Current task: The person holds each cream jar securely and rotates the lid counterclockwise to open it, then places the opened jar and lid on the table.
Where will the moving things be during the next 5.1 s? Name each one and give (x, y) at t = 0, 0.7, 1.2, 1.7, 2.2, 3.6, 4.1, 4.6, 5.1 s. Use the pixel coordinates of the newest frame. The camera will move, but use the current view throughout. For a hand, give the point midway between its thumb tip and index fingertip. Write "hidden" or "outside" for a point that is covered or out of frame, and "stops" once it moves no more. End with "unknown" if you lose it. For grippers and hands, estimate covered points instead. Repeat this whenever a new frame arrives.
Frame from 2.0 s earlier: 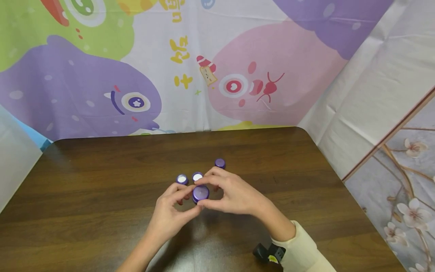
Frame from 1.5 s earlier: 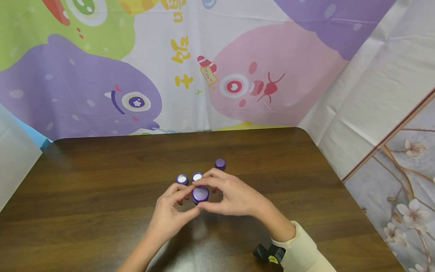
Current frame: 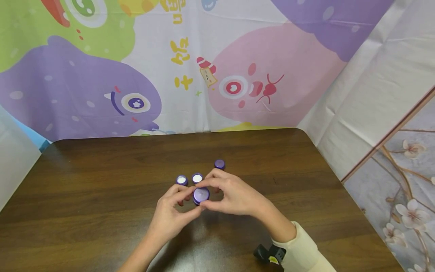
purple cream jar base: (198, 202) (197, 200) (196, 201) (193, 200) (188, 203) (184, 206) stops
left hand: (199, 195) (198, 196) (198, 198) (194, 199) (190, 201) (186, 206) (185, 203) (190, 180) (203, 165)
right hand: (198, 193) (197, 194) (199, 195) (205, 192) (204, 193) (202, 199) (201, 199) (216, 173) (222, 166)

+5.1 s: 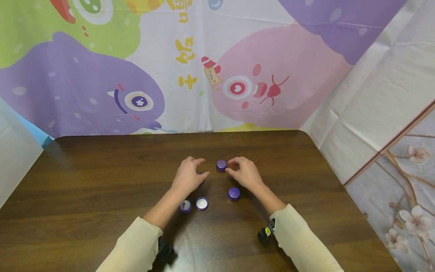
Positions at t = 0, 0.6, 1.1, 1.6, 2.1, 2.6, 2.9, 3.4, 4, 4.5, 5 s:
left hand: (206, 165) (215, 163) (216, 166) (217, 167) (219, 166) (217, 168) stops
right hand: (225, 166) (224, 164) (223, 165) (221, 165) (221, 164) (218, 165) (217, 167) stops

